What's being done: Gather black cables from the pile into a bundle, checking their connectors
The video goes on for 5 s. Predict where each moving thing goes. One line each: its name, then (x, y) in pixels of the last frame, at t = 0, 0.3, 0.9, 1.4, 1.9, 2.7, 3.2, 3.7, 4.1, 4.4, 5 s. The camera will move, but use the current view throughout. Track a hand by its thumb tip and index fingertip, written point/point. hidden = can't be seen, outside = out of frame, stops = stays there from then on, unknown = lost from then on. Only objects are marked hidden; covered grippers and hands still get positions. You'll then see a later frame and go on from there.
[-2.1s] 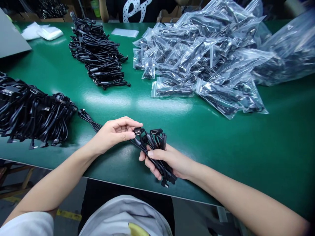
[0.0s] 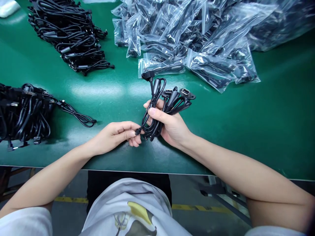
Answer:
bundle of black cables: (162, 110) (160, 112) (161, 109) (153, 121) (151, 118) (149, 122) (146, 121) (148, 123) (148, 122) (149, 122) (148, 126)
coiled black cable: (76, 114) (76, 114) (76, 114) (124, 117) (135, 120) (133, 123) (131, 124) (133, 124) (133, 122) (134, 122) (132, 129)
left hand: (141, 132)/(142, 137) (140, 132)/(141, 135) (101, 111)/(97, 108) (127, 126)/(118, 122) (127, 112)/(119, 111) (129, 114)/(121, 115) (127, 112)/(116, 115) (128, 113)/(118, 110) (127, 112)/(123, 109) (126, 112)/(125, 109) (123, 111)/(126, 103)
right hand: (147, 108)/(145, 106) (147, 107)/(145, 106) (147, 107)/(147, 102) (136, 119)/(138, 118) (133, 123)/(135, 117) (130, 127)/(133, 123) (127, 127)/(133, 122) (130, 129)/(132, 124) (132, 127)/(134, 123) (131, 127)/(135, 122) (129, 131)/(135, 129)

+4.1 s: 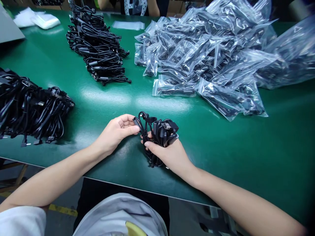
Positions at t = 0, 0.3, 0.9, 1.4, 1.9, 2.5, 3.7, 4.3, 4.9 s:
bundle of black cables: (161, 140) (162, 140) (163, 145) (162, 144) (163, 144) (166, 146) (186, 125) (186, 127) (183, 128)
coiled black cable: (145, 136) (146, 136) (144, 144) (142, 142) (145, 143) (148, 143) (168, 125) (170, 126) (168, 129)
left hand: (144, 128)/(138, 123) (142, 127)/(141, 124) (141, 126)/(144, 119) (139, 122)/(140, 114) (141, 125)/(136, 120) (139, 125)/(135, 120) (153, 152)/(149, 143) (152, 143)/(150, 142) (151, 141)/(149, 140)
right hand: (144, 142)/(147, 138) (144, 142)/(147, 136) (144, 147)/(149, 145) (145, 146)/(151, 145) (143, 151)/(150, 145) (145, 148)/(152, 144) (173, 117)/(169, 117) (175, 118)/(170, 119) (173, 118)/(169, 120)

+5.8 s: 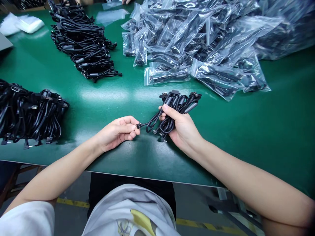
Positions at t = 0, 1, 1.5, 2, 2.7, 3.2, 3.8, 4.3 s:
bundle of black cables: (175, 113) (158, 133) (159, 130) (170, 116) (158, 132) (156, 130) (151, 129) (151, 131)
coiled black cable: hidden (45, 114) (132, 124) (115, 122) (91, 120) stops
coiled black cable: hidden (46, 105) (144, 125) (156, 114) (138, 126) (135, 127) (136, 130) (136, 133)
left hand: (140, 127)/(137, 127) (50, 115)/(54, 108) (135, 126)/(135, 122) (114, 116)/(115, 114) (128, 119)/(123, 119) (133, 124)/(129, 117) (128, 117)/(127, 111) (131, 118)/(126, 113)
right hand: (161, 105)/(163, 107) (141, 129)/(145, 128) (143, 128)/(143, 123) (151, 117)/(151, 112) (138, 145)/(138, 136) (139, 142)/(136, 136) (137, 135)/(138, 128) (137, 136)/(138, 131)

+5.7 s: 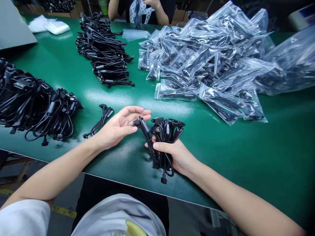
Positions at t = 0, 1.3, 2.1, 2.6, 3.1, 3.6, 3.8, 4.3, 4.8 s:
bundle of black cables: (165, 142) (165, 143) (178, 130) (176, 131) (172, 135) (169, 138) (169, 139) (168, 137) (159, 132)
coiled black cable: (149, 140) (149, 143) (160, 126) (160, 127) (154, 132) (152, 134) (152, 134) (156, 133) (148, 129)
left hand: (141, 128)/(142, 112) (144, 128)/(142, 116) (154, 153)/(156, 154) (156, 153)/(156, 155) (155, 150)/(153, 145) (155, 154)/(151, 147) (155, 153)/(150, 146) (139, 132)/(136, 130) (106, 119)/(105, 114)
right hand: (151, 145)/(152, 140) (148, 143)/(150, 137) (163, 127)/(166, 124) (163, 126)/(164, 127) (156, 135)/(159, 129) (154, 138)/(157, 132) (154, 138)/(157, 132) (156, 133)/(158, 129) (149, 131)/(152, 125)

